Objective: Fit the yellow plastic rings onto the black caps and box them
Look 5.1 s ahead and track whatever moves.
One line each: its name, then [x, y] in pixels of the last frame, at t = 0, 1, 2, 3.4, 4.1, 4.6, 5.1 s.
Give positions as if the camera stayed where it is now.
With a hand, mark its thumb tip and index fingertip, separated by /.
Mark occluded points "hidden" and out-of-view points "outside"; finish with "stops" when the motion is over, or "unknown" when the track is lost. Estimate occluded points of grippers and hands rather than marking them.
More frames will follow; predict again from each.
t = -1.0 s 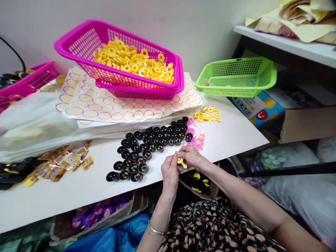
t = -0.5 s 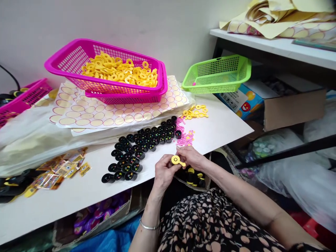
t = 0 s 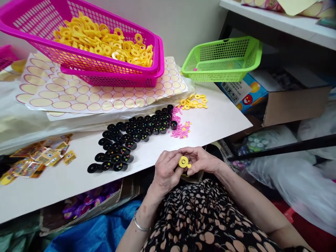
black cap with yellow ring: [184, 162] [192, 168] hidden hidden hidden hidden hidden
black cap: [118, 167] [118, 167] [120, 168] [163, 142] stops
left hand: [183, 165]/[186, 157] [184, 168]/[193, 160] [127, 169]/[114, 167] [166, 145]/[161, 139] [166, 144]/[162, 139] [167, 144]/[163, 140] [165, 146]/[164, 142]
right hand: [189, 176]/[176, 154] [195, 179]/[186, 156] [190, 169]/[187, 164] [187, 126]/[186, 128] [194, 125]/[194, 128] [173, 136]/[171, 138] [166, 142]/[165, 145]

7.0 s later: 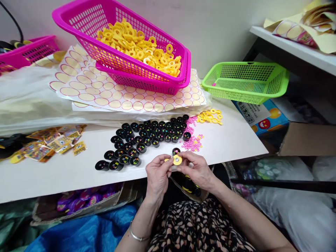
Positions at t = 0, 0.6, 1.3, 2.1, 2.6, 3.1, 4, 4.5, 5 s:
black cap: [176, 151] [177, 153] [178, 154] [186, 167] [195, 185] [193, 185] [190, 186] hidden hidden
yellow plastic ring: [177, 160] [177, 152] [177, 152] [186, 164] [195, 182] [199, 185] [194, 186] hidden hidden
black cap: [135, 161] [135, 161] [135, 161] [135, 161] [135, 161] [135, 161] [135, 161] [136, 160] [169, 158]
left hand: [175, 158]/[171, 157] [172, 149]/[172, 152] [177, 148]/[176, 150] [191, 172]/[187, 161] [200, 192]/[202, 181] [200, 193]/[204, 182] [185, 190]/[189, 184] [142, 159]/[134, 160] [172, 161]/[168, 157]
right hand: [178, 168]/[177, 158] [177, 156]/[178, 150] [178, 146]/[178, 151] [188, 151]/[188, 161] [197, 165]/[188, 171] [204, 198]/[186, 178] [192, 194]/[184, 180] [199, 182]/[194, 175] [200, 150]/[198, 153]

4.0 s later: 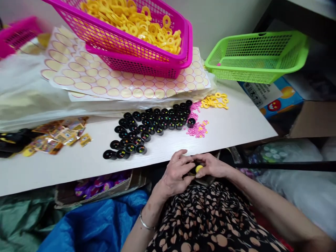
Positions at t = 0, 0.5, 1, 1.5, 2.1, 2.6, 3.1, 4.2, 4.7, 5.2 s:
black cap: [141, 149] [139, 147] [173, 144] [178, 139] stops
yellow plastic ring: hidden hidden hidden hidden hidden hidden hidden hidden [218, 113] [187, 154]
left hand: [191, 173]/[194, 168] [146, 147]/[137, 148] [176, 147]/[172, 144] [182, 143]/[178, 140] [182, 143]/[178, 139] [184, 142]/[179, 137] [181, 144]/[179, 139] [183, 142]/[177, 136] [176, 145]/[171, 135] [191, 155]/[192, 155]
right hand: [198, 177]/[189, 165] [203, 166]/[198, 160] [204, 135]/[201, 138] [203, 134]/[202, 136] [207, 133]/[205, 136] [203, 134]/[199, 135] [181, 138]/[180, 142] [205, 106]/[203, 107] [219, 106]/[217, 110] [193, 159]/[189, 151]

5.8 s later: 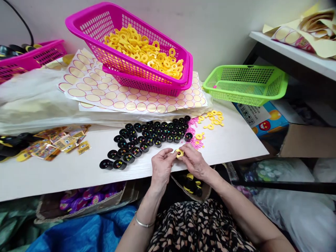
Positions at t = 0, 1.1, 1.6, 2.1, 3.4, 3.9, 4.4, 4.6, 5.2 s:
yellow plastic ring: [179, 153] [179, 154] [178, 154] [179, 150] [175, 154] [175, 155] [174, 154] [175, 158] [192, 179]
left hand: [179, 152]/[174, 150] [178, 150]/[177, 150] [179, 146]/[179, 151] [180, 145]/[178, 152] [171, 147]/[170, 151] [174, 149]/[175, 152] [174, 155]/[167, 146] [183, 165]/[180, 156] [197, 190]/[196, 177]
right hand: [181, 157]/[177, 151] [179, 148]/[178, 150] [179, 149]/[178, 151] [175, 153]/[178, 149] [178, 152]/[177, 154] [176, 148]/[175, 153] [175, 149]/[174, 154] [179, 153]/[177, 158] [195, 184]/[186, 170]

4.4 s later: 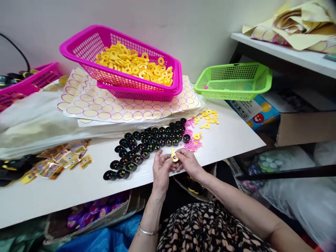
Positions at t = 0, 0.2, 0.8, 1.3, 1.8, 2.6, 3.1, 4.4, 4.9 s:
yellow plastic ring: [174, 157] [176, 161] [194, 180] [198, 187] [200, 184] hidden hidden hidden hidden
black cap: [186, 139] [186, 139] [186, 139] [186, 139] [186, 139] [183, 148] [182, 156] stops
left hand: [174, 159]/[167, 151] [184, 167]/[180, 159] [200, 189]/[197, 177] [202, 193]/[203, 186] [195, 185]/[203, 180] [187, 149]/[187, 145] [186, 160]/[182, 150] [187, 159]/[185, 155] [184, 160]/[185, 158]
right hand: [175, 153]/[175, 157] [178, 156]/[178, 161] [196, 184]/[187, 172] [201, 194]/[191, 178] [199, 194]/[192, 179] [203, 146]/[202, 147] [204, 146]/[203, 146] [190, 151]/[188, 154] [185, 154]/[184, 160]

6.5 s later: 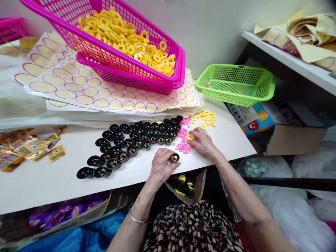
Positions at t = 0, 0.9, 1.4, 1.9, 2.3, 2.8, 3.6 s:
yellow plastic ring: [190, 137] [176, 157] [178, 156] [179, 154] [179, 153] [181, 152] [177, 159]
left hand: [179, 163]/[176, 156] [177, 162]/[177, 157] [177, 154]/[179, 154] [177, 152]/[177, 153] [179, 151]/[176, 150] [180, 150]/[177, 154] [173, 151]/[173, 157]
right hand: [189, 141]/[188, 136] [175, 163]/[176, 158] [179, 160]/[182, 153] [175, 158]/[183, 157] [173, 159]/[178, 156] [174, 158]/[181, 154] [181, 150]/[182, 156]

